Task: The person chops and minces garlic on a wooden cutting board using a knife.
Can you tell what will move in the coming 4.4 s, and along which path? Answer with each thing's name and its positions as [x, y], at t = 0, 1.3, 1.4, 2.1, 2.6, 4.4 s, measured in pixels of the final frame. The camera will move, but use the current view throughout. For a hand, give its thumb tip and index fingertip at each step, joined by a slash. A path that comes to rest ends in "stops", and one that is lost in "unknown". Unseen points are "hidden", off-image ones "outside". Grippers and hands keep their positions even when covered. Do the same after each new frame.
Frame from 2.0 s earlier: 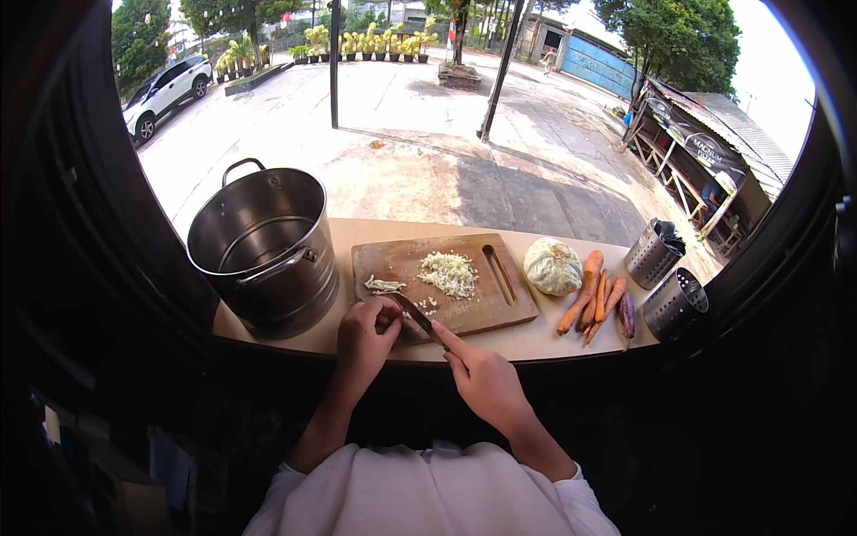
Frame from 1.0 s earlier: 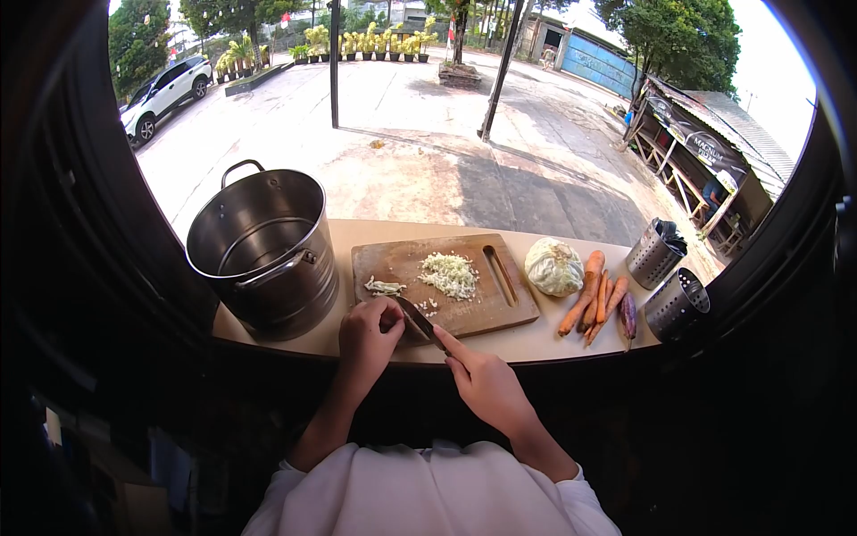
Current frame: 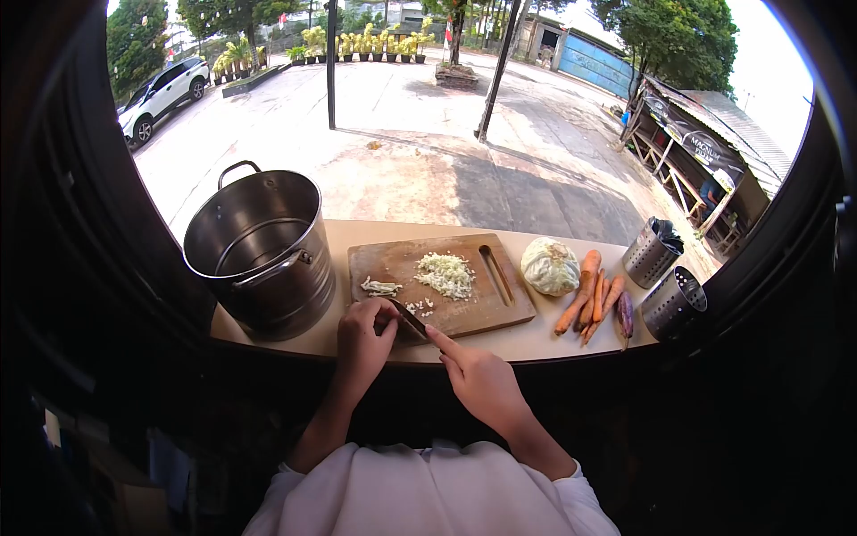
kitchen knife with dark handle: [415, 323] [432, 312] [442, 309] [436, 316] [423, 337] [463, 294]
bunch of sliced garlic strips: [380, 287] [380, 287] [380, 287] [384, 287] [386, 288] [420, 313]
left hand: [394, 322]/[392, 316] [394, 316]/[392, 312] [393, 313]/[396, 309] [369, 307]/[382, 302] [366, 303]/[374, 292] [417, 311]/[414, 299]
right hand: [447, 360]/[431, 328] [458, 349]/[447, 316] [470, 350]/[458, 317] [467, 347]/[453, 318] [460, 361]/[443, 335] [490, 327]/[482, 296]

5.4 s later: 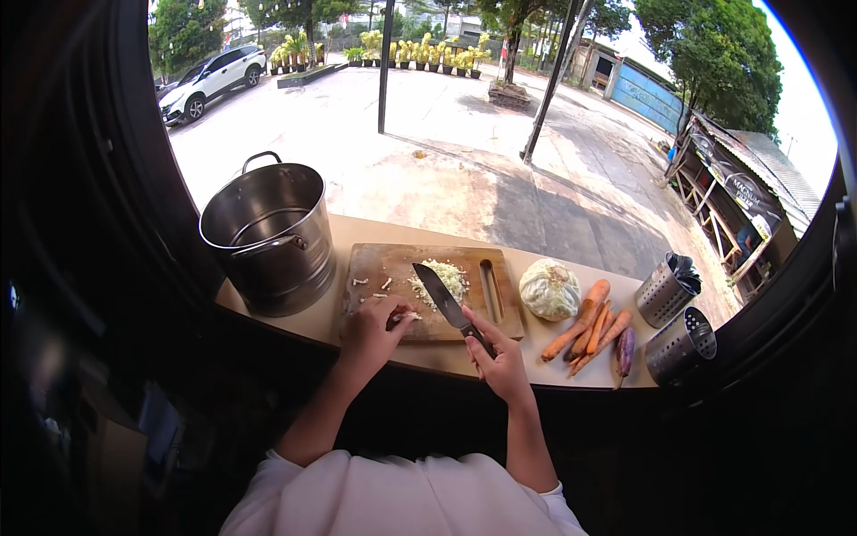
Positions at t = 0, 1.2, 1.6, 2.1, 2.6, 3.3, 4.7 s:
kitchen knife with dark handle: [449, 304] [432, 324] [431, 328] [434, 320] [420, 319] [426, 327] [414, 315]
right hand: [466, 343]/[466, 309] [460, 363]/[446, 331] [460, 371]/[446, 338] [458, 362]/[448, 328] [445, 360]/[434, 328] [452, 370]/[440, 335] [437, 355]/[429, 322]

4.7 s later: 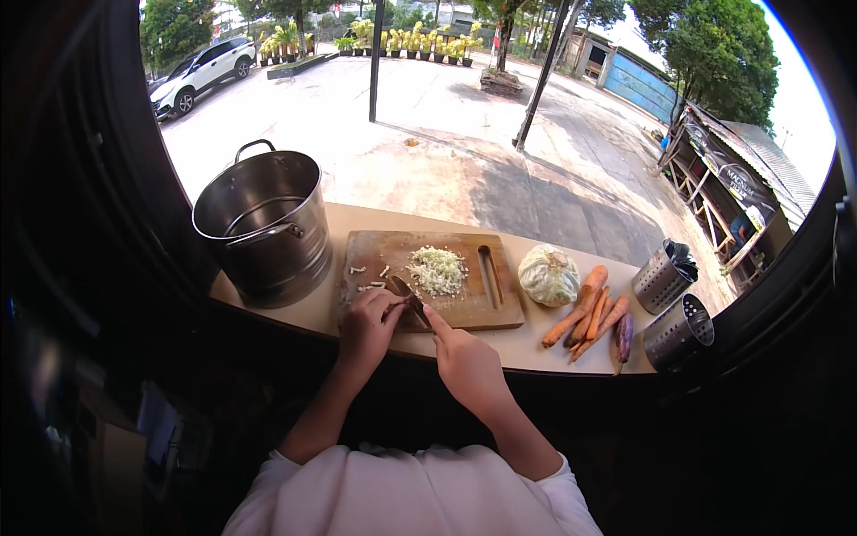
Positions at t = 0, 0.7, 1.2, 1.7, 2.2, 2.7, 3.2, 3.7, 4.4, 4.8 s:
right hand: [439, 342]/[430, 309] [447, 355]/[438, 317] [438, 345]/[429, 311] [442, 350]/[435, 314] [435, 362]/[424, 324] [442, 347]/[434, 312] [436, 360]/[426, 323] [434, 356]/[421, 317] [449, 356]/[437, 319] [441, 364]/[427, 327]

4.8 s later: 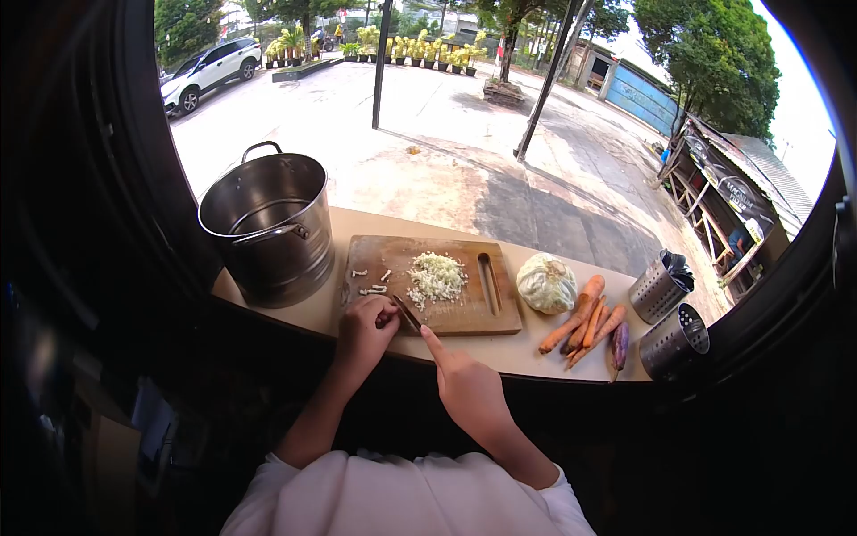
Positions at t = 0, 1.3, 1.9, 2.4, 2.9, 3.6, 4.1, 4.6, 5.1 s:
right hand: [440, 367]/[427, 330] [445, 363]/[432, 329] [444, 350]/[436, 315] [443, 362]/[434, 327] [434, 352]/[424, 319] [437, 358]/[430, 324] [427, 352]/[418, 318] [444, 354]/[435, 321] [442, 354]/[432, 323]

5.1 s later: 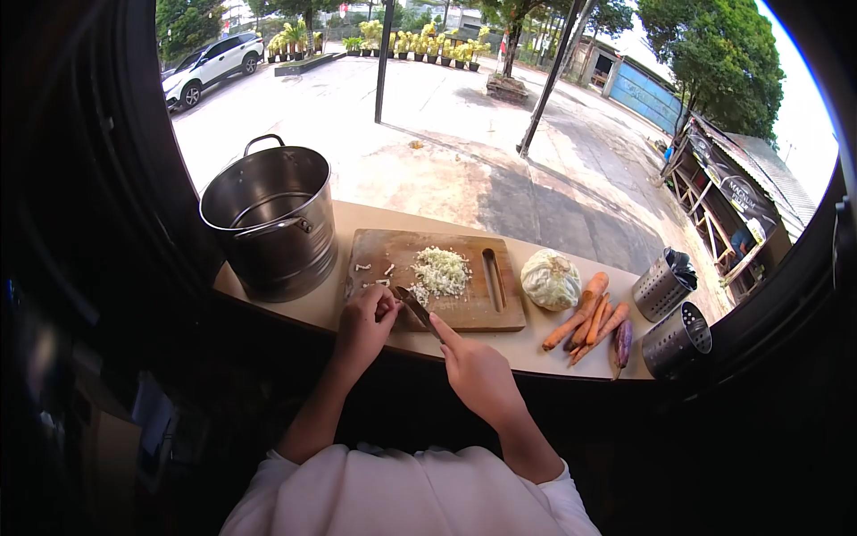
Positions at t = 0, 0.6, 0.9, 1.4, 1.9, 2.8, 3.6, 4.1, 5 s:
kitchen knife with dark handle: [420, 312] [421, 317] [419, 317] [420, 314] [420, 320] [420, 320] [446, 307] [457, 308] [488, 313]
left hand: [398, 306]/[389, 304] [393, 305]/[384, 305] [389, 305]/[384, 304] [392, 307]/[387, 304] [392, 306]/[387, 302] [392, 306]/[389, 301] [424, 305]/[433, 295] [434, 302]/[440, 295] [432, 286]/[435, 282]
right hand: [446, 350]/[436, 318] [446, 358]/[436, 324] [443, 360]/[433, 325] [443, 349]/[434, 316] [443, 358]/[434, 324] [442, 355]/[434, 322] [465, 339]/[456, 306] [476, 338]/[466, 306] [501, 343]/[501, 311]

